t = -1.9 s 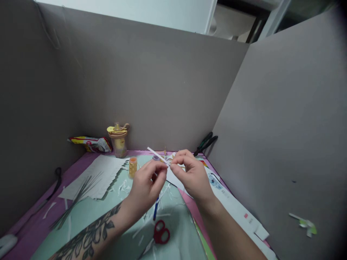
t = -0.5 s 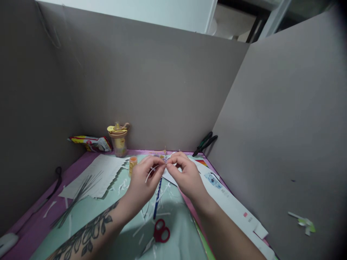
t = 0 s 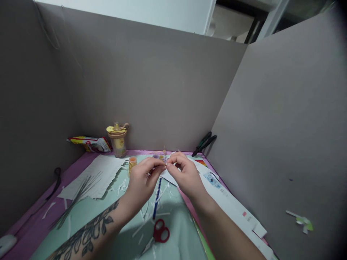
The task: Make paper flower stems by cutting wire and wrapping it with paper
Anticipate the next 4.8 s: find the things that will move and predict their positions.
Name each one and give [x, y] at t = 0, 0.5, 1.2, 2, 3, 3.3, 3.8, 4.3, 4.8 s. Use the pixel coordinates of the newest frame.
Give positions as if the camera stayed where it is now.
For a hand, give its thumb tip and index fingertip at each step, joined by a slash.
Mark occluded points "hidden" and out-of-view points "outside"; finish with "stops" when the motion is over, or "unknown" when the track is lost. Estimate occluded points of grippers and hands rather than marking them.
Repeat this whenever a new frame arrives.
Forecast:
left hand: [163, 167]/[166, 168] [164, 167]/[163, 166] [168, 165]/[163, 160] [165, 167]/[164, 168] [166, 168]/[167, 166] [164, 168]/[163, 168] [164, 164]/[164, 171] [165, 164]/[166, 164] [164, 166]/[162, 168]
right hand: [169, 165]/[168, 168] [169, 164]/[168, 167] [171, 166]/[167, 163] [171, 163]/[171, 162] [170, 163]/[171, 165] [170, 163]/[168, 159] [169, 164]/[171, 166] stops

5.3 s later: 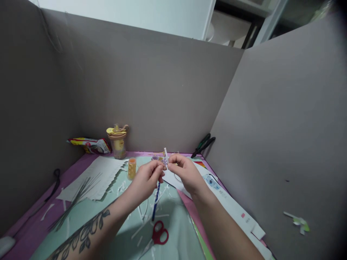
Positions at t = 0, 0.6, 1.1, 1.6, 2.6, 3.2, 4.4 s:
thin wire stem with white paper wrapping: [166, 160] [165, 158] [165, 158] [165, 158] [165, 158] [167, 162] [146, 154]
left hand: [164, 166]/[165, 171] [162, 167]/[162, 168] [162, 165]/[164, 171] [161, 167]/[160, 170] [165, 168]/[166, 175] [164, 167]/[167, 171] [133, 161]/[139, 162]
right hand: [167, 164]/[170, 166] [168, 164]/[170, 164] [166, 165]/[169, 166] [168, 163]/[170, 158] [166, 164]/[169, 164] [171, 170]/[164, 159] [145, 214]/[140, 222]

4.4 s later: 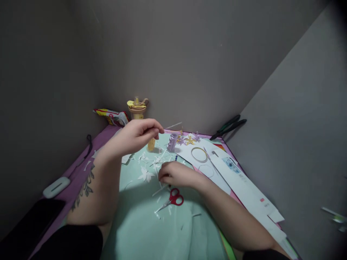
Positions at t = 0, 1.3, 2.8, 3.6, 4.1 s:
thin wire stem with white paper wrapping: [171, 126] [171, 125] [165, 139] [166, 139] [165, 136]
small white paper piece: hidden [168, 148] [163, 148] [167, 150] [160, 154]
left hand: [158, 132]/[164, 134] [167, 134]/[165, 137] [163, 141]/[161, 145] [164, 139]/[163, 142] [166, 135]/[161, 139]
right hand: [164, 181]/[160, 185] [167, 150]/[171, 151] [164, 152]/[165, 150] [165, 155]/[169, 156] [161, 160]/[157, 158]

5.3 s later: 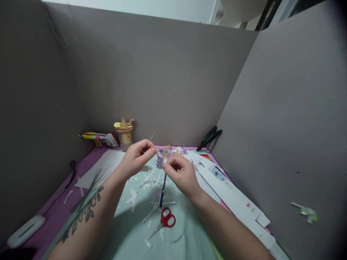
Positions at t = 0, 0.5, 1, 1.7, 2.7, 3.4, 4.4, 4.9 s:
thin wire stem with white paper wrapping: [151, 139] [165, 157] [164, 154] [163, 154] [150, 144] [164, 146] [149, 135] [155, 161]
small white paper piece: [164, 162] [167, 157] [171, 153] [166, 156] [169, 154] [174, 152] [156, 147] [157, 162]
left hand: [157, 151]/[154, 156] [165, 160]/[166, 163] [161, 158]/[162, 162] [162, 155]/[160, 163] [151, 144]/[161, 157] [163, 152]/[170, 161] [156, 150]/[154, 153] [154, 160]/[154, 164]
right hand: [165, 164]/[169, 168] [169, 157]/[170, 161] [171, 155]/[173, 159] [168, 157]/[169, 161] [169, 156]/[171, 161] [174, 155]/[176, 161] [162, 163]/[162, 165] [170, 215]/[166, 214]

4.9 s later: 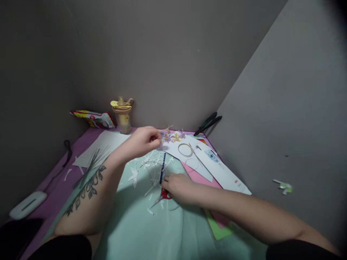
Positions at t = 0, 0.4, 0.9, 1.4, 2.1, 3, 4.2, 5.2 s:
thin wire stem with white paper wrapping: [160, 142] [149, 148] [153, 160] [157, 162] stops
small white paper piece: [162, 143] [153, 152] [162, 169] [165, 173] stops
red-handled scissors: [164, 195] [165, 198] [174, 200] [169, 199] stops
left hand: [158, 141]/[158, 145] [153, 154]/[151, 157] [163, 170]/[159, 174] [163, 175]/[162, 178] [162, 175]/[161, 178] [163, 175]/[162, 178] [164, 174]/[162, 179] [165, 176]/[162, 182]
right hand: [169, 189]/[166, 189] [172, 193]/[171, 195] [169, 209]/[167, 207] [167, 215]/[165, 209] [163, 213]/[164, 208] [163, 212]/[164, 208] [162, 209]/[165, 209] [163, 208]/[165, 209]

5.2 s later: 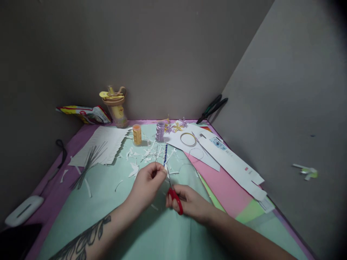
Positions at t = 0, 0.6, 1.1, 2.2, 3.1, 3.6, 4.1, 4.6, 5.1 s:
thin wire stem with white paper wrapping: [156, 157] [155, 156] [155, 157] [153, 157] [143, 159] [153, 163] [168, 178] [167, 173] [176, 182]
small white paper piece: [166, 168] [165, 168] [166, 169] [166, 168] [160, 163] [164, 169] [174, 183] [173, 180] [178, 184]
red-handled scissors: [172, 194] [173, 192] [174, 193] [176, 191] [175, 196] [162, 224] stops
left hand: [167, 171]/[164, 177] [166, 169]/[164, 175] [167, 170]/[164, 176] [168, 169]/[166, 169] [163, 161]/[162, 161] [165, 167]/[161, 159] [174, 187]/[175, 176] [174, 183]/[174, 187] [176, 185]/[176, 188]
right hand: [166, 207]/[170, 206] [167, 202]/[172, 204] [169, 204]/[173, 205] [171, 201]/[176, 202] [173, 207]/[177, 210] [176, 208]/[166, 210] [185, 179]/[186, 185] [188, 174]/[188, 182] [179, 186]/[182, 190]

